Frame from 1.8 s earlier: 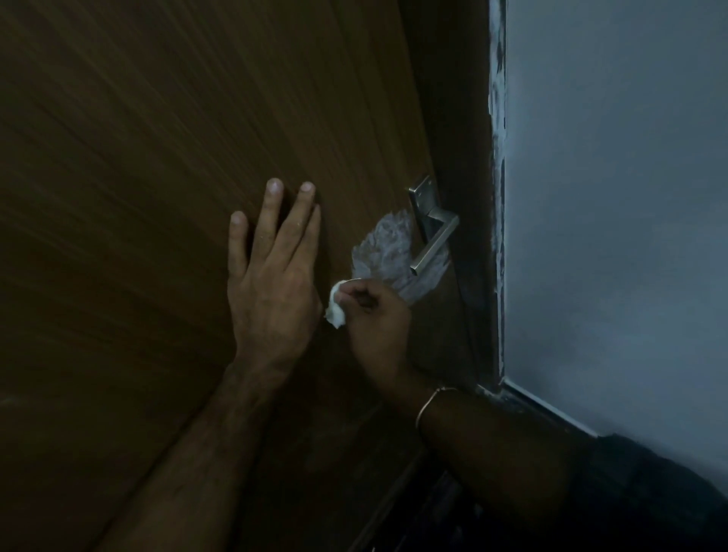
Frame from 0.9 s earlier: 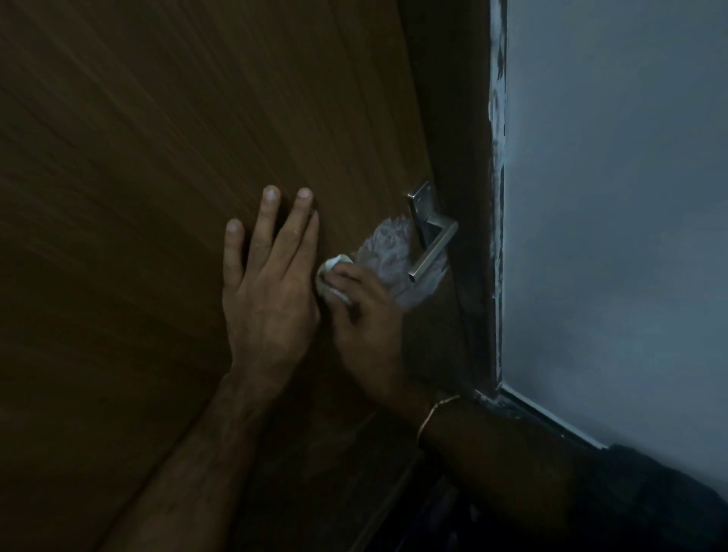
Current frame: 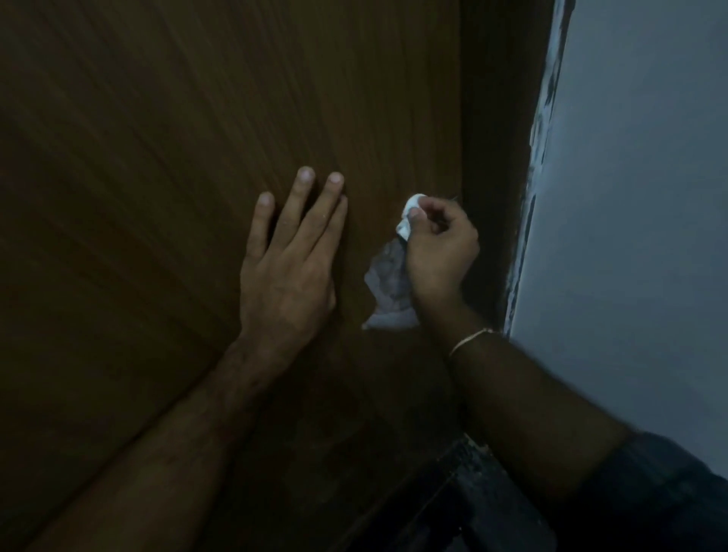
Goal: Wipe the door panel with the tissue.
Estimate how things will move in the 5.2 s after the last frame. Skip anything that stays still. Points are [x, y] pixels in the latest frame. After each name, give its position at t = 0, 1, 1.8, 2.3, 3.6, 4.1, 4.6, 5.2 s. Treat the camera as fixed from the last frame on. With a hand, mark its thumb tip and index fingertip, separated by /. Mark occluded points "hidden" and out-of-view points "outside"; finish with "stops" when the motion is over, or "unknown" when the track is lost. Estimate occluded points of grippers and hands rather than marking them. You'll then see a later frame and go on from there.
white tissue: [409, 214] [412, 230] [401, 249] [379, 254] [369, 314] [372, 306] [380, 328] [404, 320]
left hand: [318, 247]/[336, 189] [348, 265]/[356, 221] [360, 302]/[359, 263] [364, 311]/[353, 262] [370, 322]/[350, 265] [368, 322]/[351, 273] [369, 335]/[358, 298] [376, 334]/[359, 304]
right hand: [414, 216]/[419, 202] [413, 233]/[410, 232] [403, 249]/[400, 239] [379, 267]/[373, 253] [369, 337]/[358, 321] [372, 327]/[363, 313] [388, 342]/[378, 331] [411, 335]/[404, 321]

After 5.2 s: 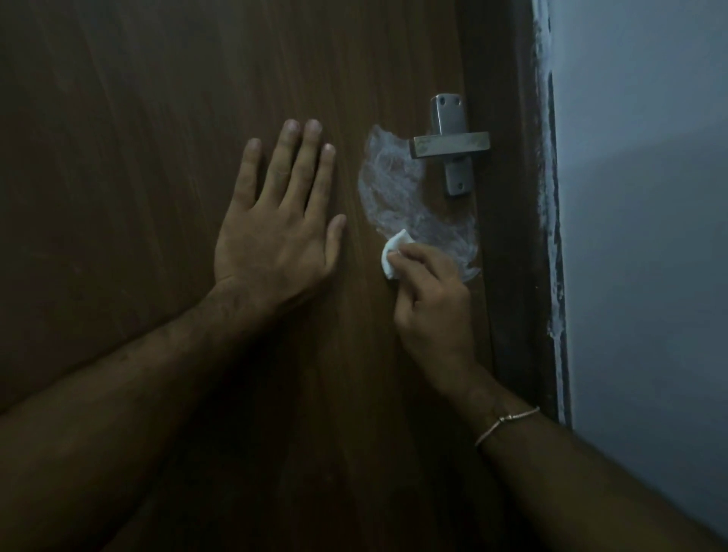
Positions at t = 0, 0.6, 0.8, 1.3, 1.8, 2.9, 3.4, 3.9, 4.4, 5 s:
white tissue: [395, 252] [394, 273] [393, 279] [440, 284] [465, 280] [464, 232] [466, 246] [463, 222] [449, 224] [437, 248]
left hand: [345, 212]/[323, 138] [348, 214]/[326, 138] [348, 213]/[326, 136] [351, 225]/[326, 149] stops
right hand: [403, 280]/[395, 257] [408, 294]/[392, 278] [407, 301]/[392, 286] [443, 310]/[435, 289] [452, 299]/[459, 275] [462, 252]/[472, 225] [457, 269]/[473, 233] [465, 229]/[469, 207] [457, 229]/[455, 214] [443, 255]/[438, 242]

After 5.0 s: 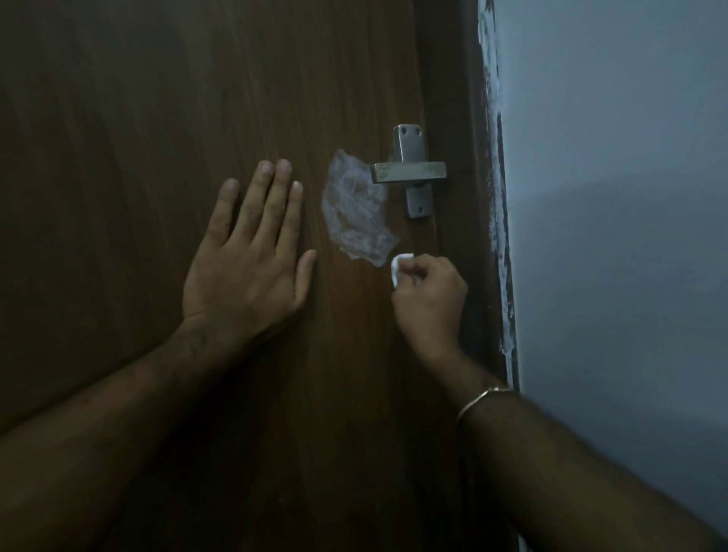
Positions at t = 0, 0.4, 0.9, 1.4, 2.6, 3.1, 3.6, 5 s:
white tissue: [398, 267] [371, 276] [389, 254] [385, 241] [330, 237] [322, 166] [336, 222] [359, 215]
right hand: [404, 275]/[399, 262] [377, 295]/[363, 280] [393, 277]/[383, 253] [391, 268]/[380, 244] [331, 279]/[318, 240] [308, 202]/[309, 155] [324, 266]/[325, 214] [328, 265]/[350, 207]

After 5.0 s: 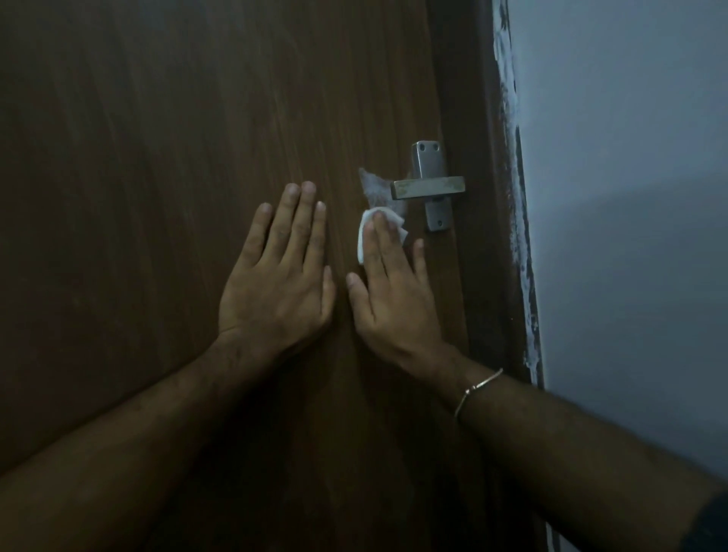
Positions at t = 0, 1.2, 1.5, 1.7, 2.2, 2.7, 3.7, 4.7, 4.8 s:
white tissue: [380, 230] [375, 184] [400, 259] [382, 275] [396, 267] [398, 276] [421, 281] [415, 277] [415, 285]
left hand: [335, 263]/[315, 194] [334, 263]/[315, 198] [332, 265]/[313, 200] [334, 268]/[325, 207] [392, 278]/[394, 275] [351, 239]/[366, 245] [386, 286]/[385, 272] [404, 271]/[403, 270] [397, 268]/[381, 252]
right hand: [350, 279]/[371, 222] [342, 221]/[367, 172] [389, 294]/[392, 249] [387, 296]/[379, 268] [414, 279]/[402, 258] [445, 281]/[428, 273] [446, 262]/[424, 264] [417, 268]/[437, 253] [407, 281]/[438, 227]

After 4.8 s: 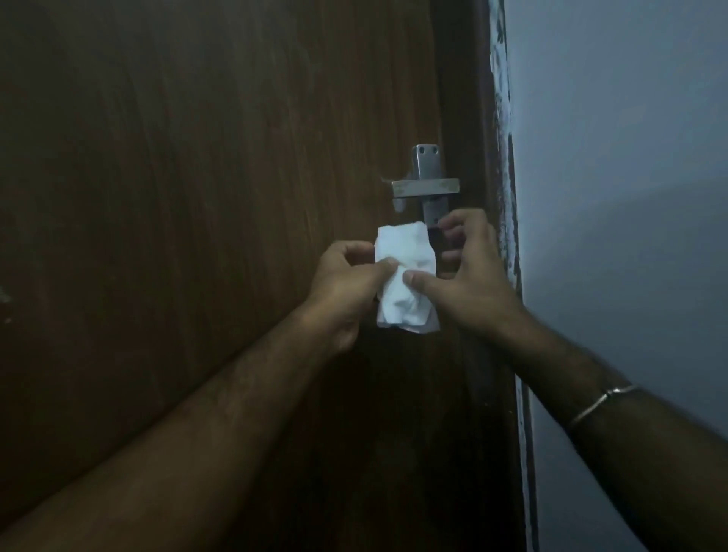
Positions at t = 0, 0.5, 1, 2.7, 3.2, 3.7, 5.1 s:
white tissue: [406, 275] [412, 260] [425, 248] [450, 237] [434, 167] [416, 90] [399, 61]
left hand: [391, 260]/[377, 245] [397, 253]/[397, 256] [387, 229]/[381, 208] [369, 247]/[359, 186] [370, 248]/[357, 186] [371, 249]/[359, 183] [361, 117]/[344, 63]
right hand: [399, 271]/[428, 224] [409, 266]/[403, 258] [425, 239]/[430, 237] [452, 238]/[455, 235] unknown

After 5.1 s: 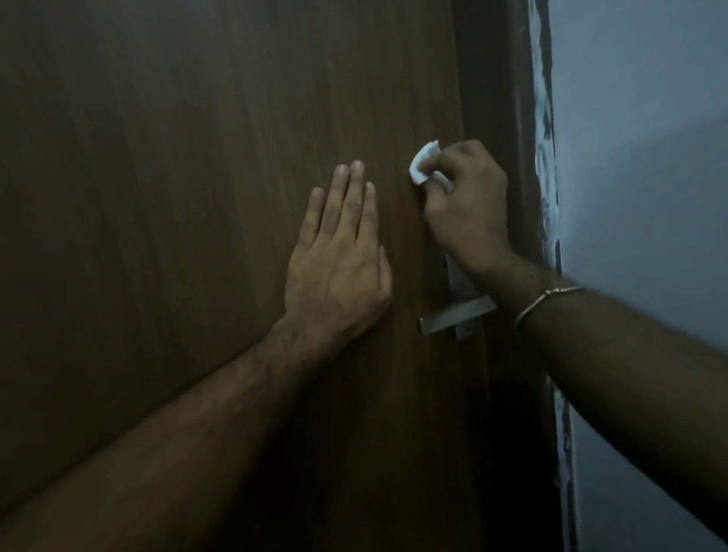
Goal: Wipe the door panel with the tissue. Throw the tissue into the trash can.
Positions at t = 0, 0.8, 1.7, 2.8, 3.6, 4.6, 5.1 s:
white tissue: [427, 164] [354, 21] outside outside hidden hidden hidden
left hand: [384, 239]/[363, 176] [331, 46]/[326, 16] outside outside unknown
right hand: [427, 179]/[415, 168] [359, 13]/[358, 8] outside outside unknown

